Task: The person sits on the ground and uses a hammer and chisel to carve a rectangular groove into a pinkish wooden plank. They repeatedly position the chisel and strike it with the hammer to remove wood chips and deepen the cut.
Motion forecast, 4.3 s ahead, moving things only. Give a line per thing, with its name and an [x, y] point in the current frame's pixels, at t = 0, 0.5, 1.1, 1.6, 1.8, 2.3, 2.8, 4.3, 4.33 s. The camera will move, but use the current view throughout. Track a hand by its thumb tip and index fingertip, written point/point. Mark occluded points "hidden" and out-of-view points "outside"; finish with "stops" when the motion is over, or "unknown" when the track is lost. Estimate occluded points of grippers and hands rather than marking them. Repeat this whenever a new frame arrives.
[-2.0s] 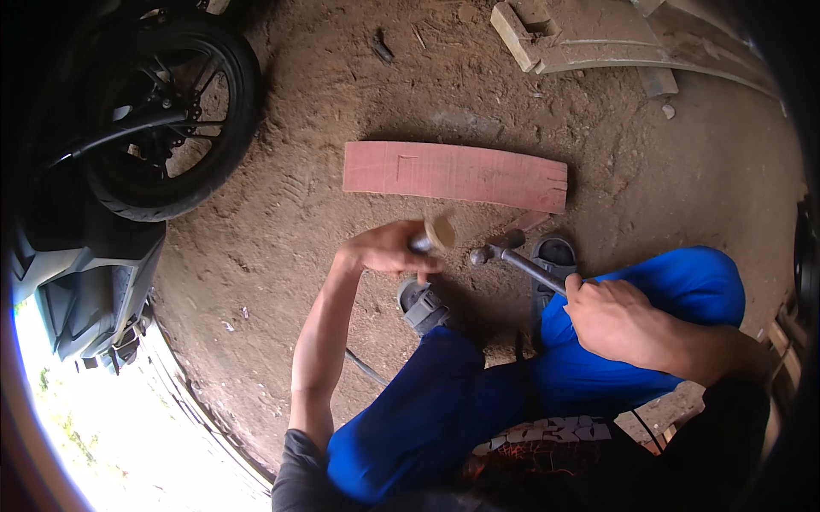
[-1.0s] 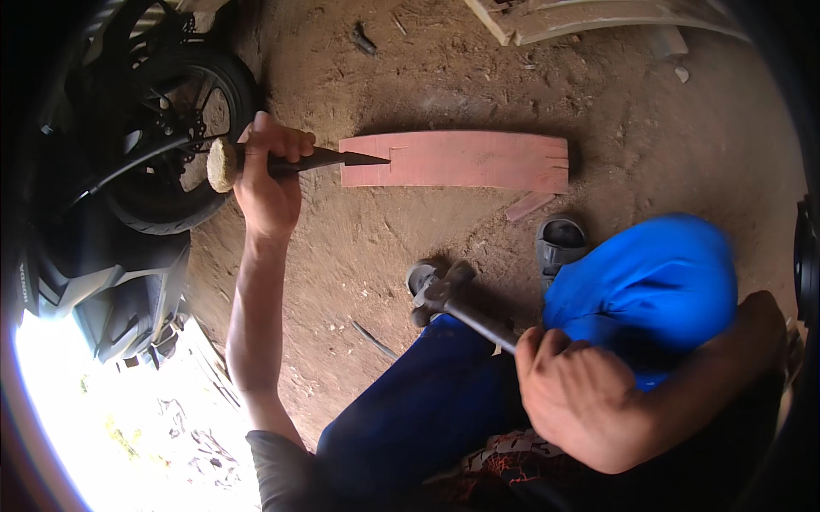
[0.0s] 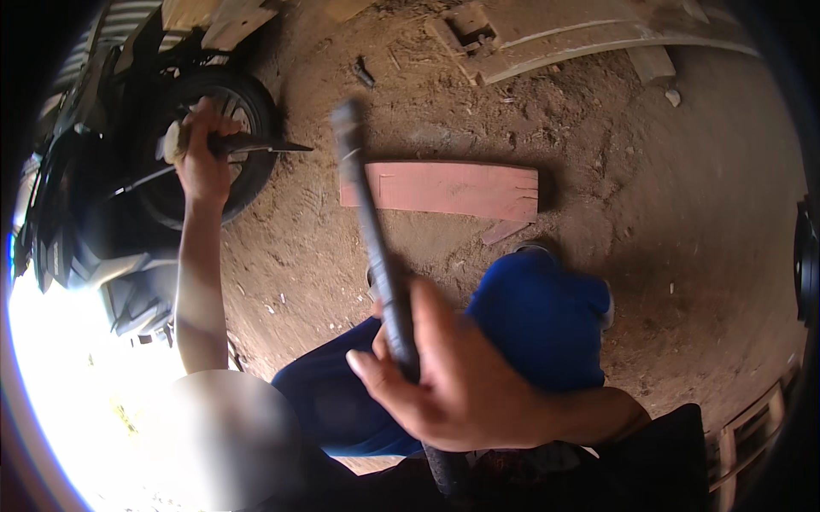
wooden-handled chisel: [236, 143] [326, 159] [340, 143] [329, 154] [319, 156] [335, 146] [337, 136] stops
ball-peen hammer: [384, 275] [603, 270] [653, 320] [665, 344] [665, 335] [669, 345] [680, 348] [674, 343] [674, 342]
left hand: [208, 111]/[213, 125] [333, 127]/[336, 137] [356, 120]/[360, 115] [336, 127]/[332, 120] [315, 118]/[315, 117] [340, 116]/[341, 104] [355, 116]/[353, 116] [354, 125]/[351, 105] [354, 125]/[351, 106]
right hand: [364, 364]/[380, 316] [662, 367]/[628, 313] [691, 410]/[681, 384] [685, 426]/[682, 408] [684, 425]/[685, 400] [692, 429]/[689, 401] [702, 433]/[699, 406] [701, 433]/[694, 398] [701, 432]/[694, 398]

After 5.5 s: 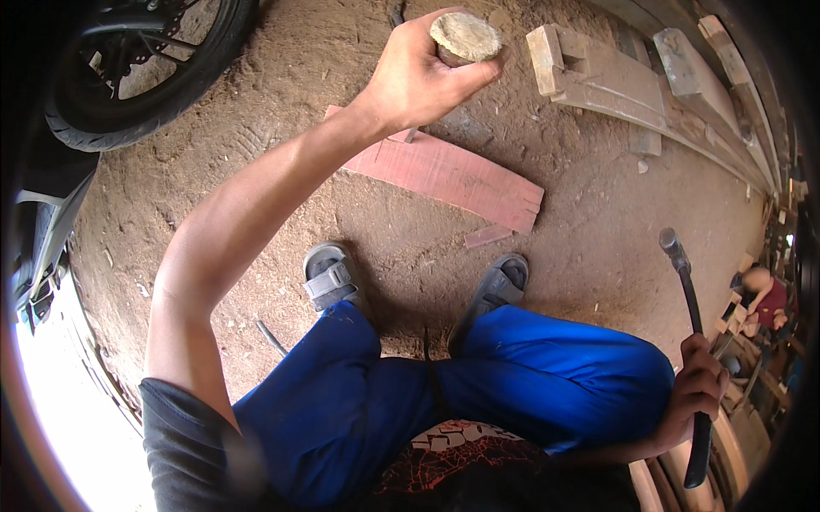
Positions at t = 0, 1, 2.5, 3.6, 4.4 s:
wooden-handled chisel: [450, 61] [449, 61] [489, 79] [490, 69] [471, 76]
ball-peen hammer: [697, 330] [697, 332] [583, 233] [649, 261] [580, 241]
left hand: [496, 63]/[484, 55] [492, 55]/[477, 52] [513, 99]/[507, 84] [512, 84]/[507, 70] [500, 87]/[496, 70]
right hand: [725, 369]/[715, 355] [724, 370]/[714, 358] [571, 282]/[561, 284] [654, 304]/[596, 319] [623, 273]/[570, 306]

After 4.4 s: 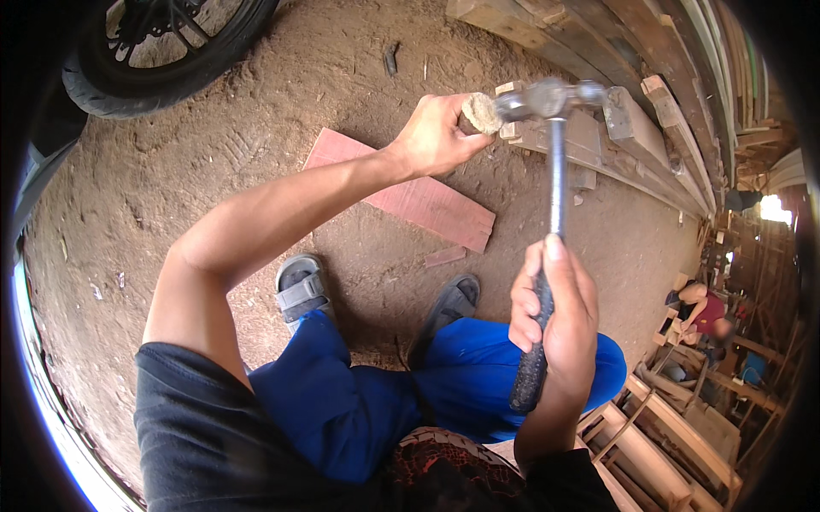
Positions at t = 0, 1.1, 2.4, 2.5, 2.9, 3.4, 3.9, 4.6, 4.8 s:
wooden-handled chisel: [469, 120] [455, 67] [458, 100] [457, 98] [463, 104] [463, 100] stops
ball-peen hammer: [556, 230] [613, 257] [600, 231] [602, 229] [591, 224] [587, 213] [581, 212] [575, 215] [574, 216]
left hand: [491, 132]/[487, 119] [487, 61]/[481, 64] [490, 107]/[484, 100] [488, 105]/[484, 98] [494, 109]/[489, 99] [492, 105]/[488, 99] [493, 103]/[487, 100] [499, 103]/[487, 97] [502, 105]/[489, 97]
right hand: [585, 246]/[551, 274] [618, 277]/[597, 301] [599, 252]/[582, 273] [601, 250]/[583, 268] [592, 243]/[574, 266] [588, 235]/[569, 258] [581, 233]/[567, 258] [573, 239]/[560, 260] [573, 239]/[558, 260]

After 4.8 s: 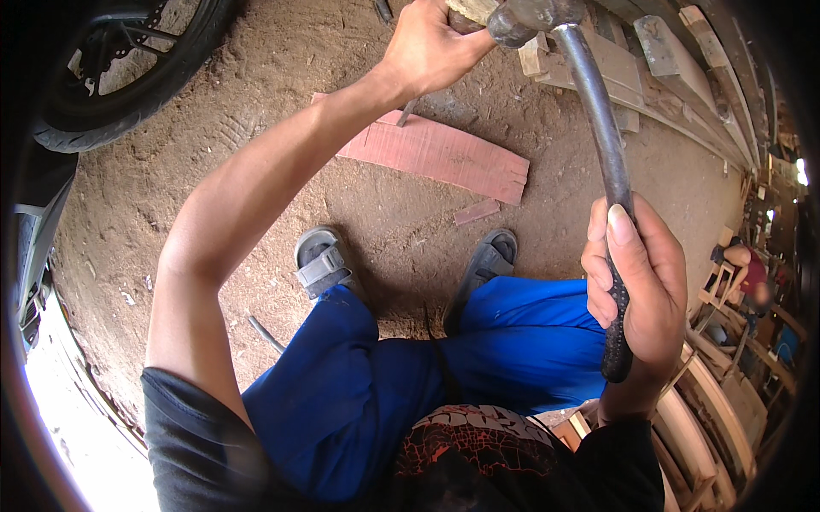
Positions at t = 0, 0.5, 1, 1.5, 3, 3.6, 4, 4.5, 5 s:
wooden-handled chisel: [456, 28] [459, 29] [458, 29] [459, 29] [478, 38] [473, 45] [389, 41] [324, 67] [387, 85]
ball-peen hammer: [615, 173] [614, 173] [611, 173] [602, 170] [639, 146] [609, 162] [637, 201] [515, 226] [505, 235]
left hand: [507, 32]/[490, 25] [509, 32]/[494, 27] [509, 29]/[490, 26] [506, 33]/[487, 33] [504, 50]/[495, 32] [507, 55]/[497, 40] outside [324, 12]/[331, 19] [405, 40]/[403, 61]
right hand: [615, 207]/[595, 233] [614, 208]/[595, 234] [611, 209]/[594, 234] [599, 203]/[583, 232] [660, 159]/[619, 201] [617, 183]/[583, 223] [626, 201]/[608, 233] [514, 241]/[529, 246] [509, 255]/[521, 242]

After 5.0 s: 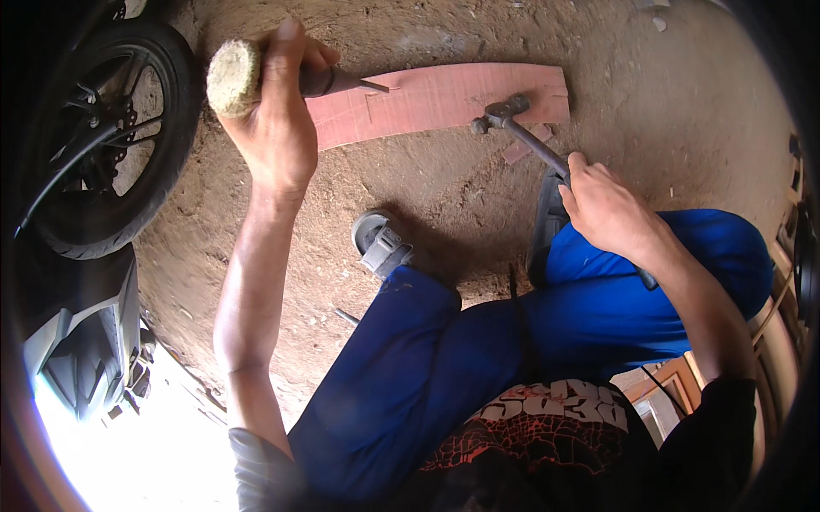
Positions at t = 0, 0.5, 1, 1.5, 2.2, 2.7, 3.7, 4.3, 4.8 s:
wooden-handled chisel: [301, 79] [276, 79] [346, 132] [331, 201] [301, 189] [367, 157] [367, 73] stops
ball-peen hammer: [557, 166] [561, 169] [552, 185] [549, 155] [527, 183] [544, 158] [597, 147] [591, 152] [584, 154]
pinkish wooden plank: [438, 99] [438, 99] [439, 99] [445, 94] [354, 89] [373, 95] [429, 114] stops
left hand: [284, 31]/[305, 46] [317, 52]/[323, 11] [352, 143]/[349, 80] [403, 196]/[357, 140] [328, 200]/[286, 172] [401, 177]/[367, 171] [385, 27]/[370, 51] [414, 32]/[396, 56] [414, 45]/[397, 71]
right hand: [568, 190]/[579, 171] [574, 199]/[582, 174] [565, 208]/[573, 189] [552, 172]/[568, 168] [542, 219]/[556, 199] [562, 191]/[572, 180] [594, 189]/[596, 181] [592, 197]/[593, 185] [585, 197]/[587, 187]

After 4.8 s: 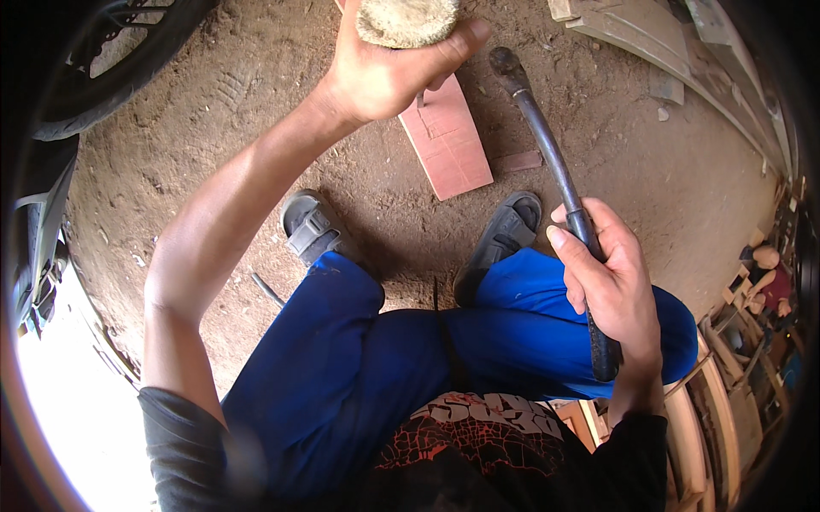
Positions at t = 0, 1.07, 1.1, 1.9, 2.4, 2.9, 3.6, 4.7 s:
wooden-handled chisel: [410, 41] [414, 45] [414, 45] [411, 47] [428, 45] [465, 45] [482, 43] [482, 42]
ball-peen hammer: [569, 195] [563, 199] [563, 199] [562, 203] [577, 201] [672, 219] [656, 217] [605, 234]
left hand: [471, 36]/[442, 51] [483, 37]/[446, 60] [482, 37]/[446, 60] [476, 40]/[441, 62] [490, 48]/[461, 53] [512, 69]/[501, 48] [521, 67]/[509, 46] [521, 71]/[504, 42]
right hand: [558, 232]/[559, 224] [551, 236]/[554, 228] [551, 236]/[555, 228] [552, 237]/[554, 233] [570, 236]/[565, 227] [665, 298]/[623, 299] [633, 334]/[609, 326] [611, 332]/[573, 343]

